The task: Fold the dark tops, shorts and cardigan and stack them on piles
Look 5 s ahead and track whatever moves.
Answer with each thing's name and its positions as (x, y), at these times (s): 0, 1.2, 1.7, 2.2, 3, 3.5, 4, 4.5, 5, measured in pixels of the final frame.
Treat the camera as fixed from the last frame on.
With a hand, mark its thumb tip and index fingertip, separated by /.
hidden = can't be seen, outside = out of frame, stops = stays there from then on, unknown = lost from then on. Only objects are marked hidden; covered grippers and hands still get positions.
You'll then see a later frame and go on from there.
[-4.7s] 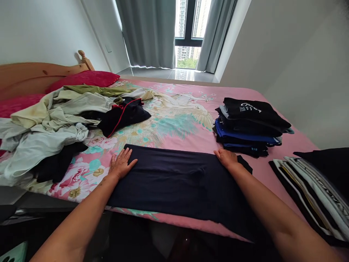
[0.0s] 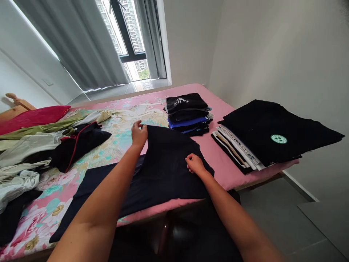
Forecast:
navy T-shirt: (148, 178) (140, 181) (138, 180) (144, 176) (144, 179) (144, 179) (146, 170) (127, 177) (126, 187)
left hand: (149, 127)/(149, 126) (160, 162)/(159, 157) (184, 170)/(185, 161) unknown
right hand: (186, 159)/(186, 160) (189, 150)/(190, 145) (209, 191)/(207, 185) (212, 189)/(214, 196) (209, 178)/(206, 175) (167, 164)/(164, 159) (166, 166)/(162, 156) (161, 167)/(160, 158) (173, 162)/(166, 155)

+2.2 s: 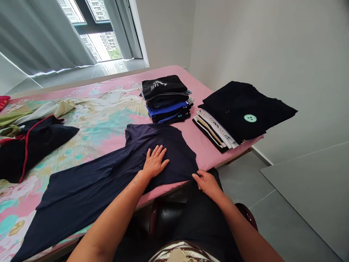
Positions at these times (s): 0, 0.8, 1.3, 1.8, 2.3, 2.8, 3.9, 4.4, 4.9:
navy T-shirt: (121, 173) (115, 179) (115, 179) (120, 169) (88, 185) (98, 190) (108, 178) (115, 180) (114, 181)
right hand: (194, 174)/(196, 179) (190, 164)/(187, 162) (147, 157)/(144, 152) (147, 158)/(142, 149) (142, 160)/(140, 150) (155, 153)/(147, 146) (157, 147)/(153, 141) unknown

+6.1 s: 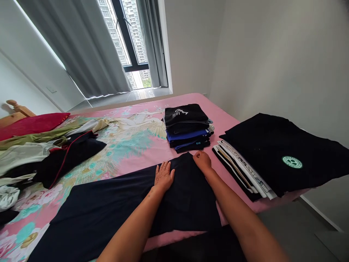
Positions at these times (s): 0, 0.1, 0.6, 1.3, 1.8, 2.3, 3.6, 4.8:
navy T-shirt: (136, 200) (138, 200) (139, 201) (141, 194) (142, 195) (146, 206) stops
left hand: (173, 170)/(171, 162) (175, 171)/(171, 162) (176, 171)/(171, 161) (177, 167)/(173, 159) (192, 170)/(187, 159) (196, 171)/(190, 158) (93, 222)/(103, 209) (120, 204)/(118, 192)
right hand: (195, 155)/(194, 156) (196, 153)/(195, 154) (190, 155)/(188, 151) (192, 150)/(191, 150) (194, 150)/(191, 150) (191, 150)/(188, 148) (164, 183)/(163, 182) (142, 183)/(141, 182)

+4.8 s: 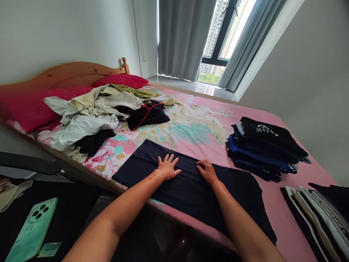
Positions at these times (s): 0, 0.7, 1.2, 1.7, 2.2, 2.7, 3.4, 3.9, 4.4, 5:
left hand: (180, 170)/(178, 159) (154, 161)/(152, 153) (119, 171)/(125, 161) (123, 171)/(125, 161) (120, 170)/(125, 160) (122, 172)/(125, 161) (127, 158)/(129, 154) unknown
right hand: (199, 166)/(197, 164) (193, 169)/(196, 163) (188, 165)/(189, 162) (130, 167)/(136, 157) (149, 178)/(154, 167) (157, 166)/(161, 158) (137, 160)/(140, 153) (140, 155)/(145, 149) (132, 159)/(139, 152) (181, 214)/(177, 201)

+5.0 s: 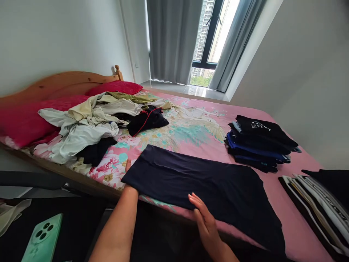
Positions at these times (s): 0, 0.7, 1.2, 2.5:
navy T-shirt: (203, 186) (224, 192) (210, 189) (205, 186)
left hand: (135, 159)/(148, 156) (169, 185)/(169, 172) (162, 195)/(169, 186) (166, 201)/(163, 181)
right hand: (195, 212)/(190, 200) (195, 177)/(192, 173) (176, 153)/(176, 154) (165, 150)/(169, 146)

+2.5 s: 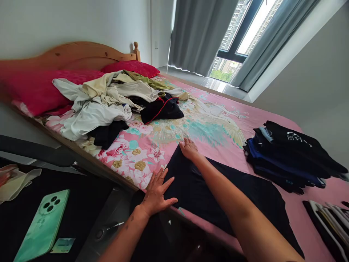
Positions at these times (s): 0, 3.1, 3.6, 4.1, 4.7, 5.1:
navy T-shirt: (224, 195) (271, 210) (271, 208) (268, 208) (266, 208) (256, 204)
left hand: (175, 200)/(175, 178) (301, 216)/(288, 196) (300, 213)/(291, 199) (294, 212)/(286, 197) (250, 231)/(255, 209) (237, 228)/(244, 219)

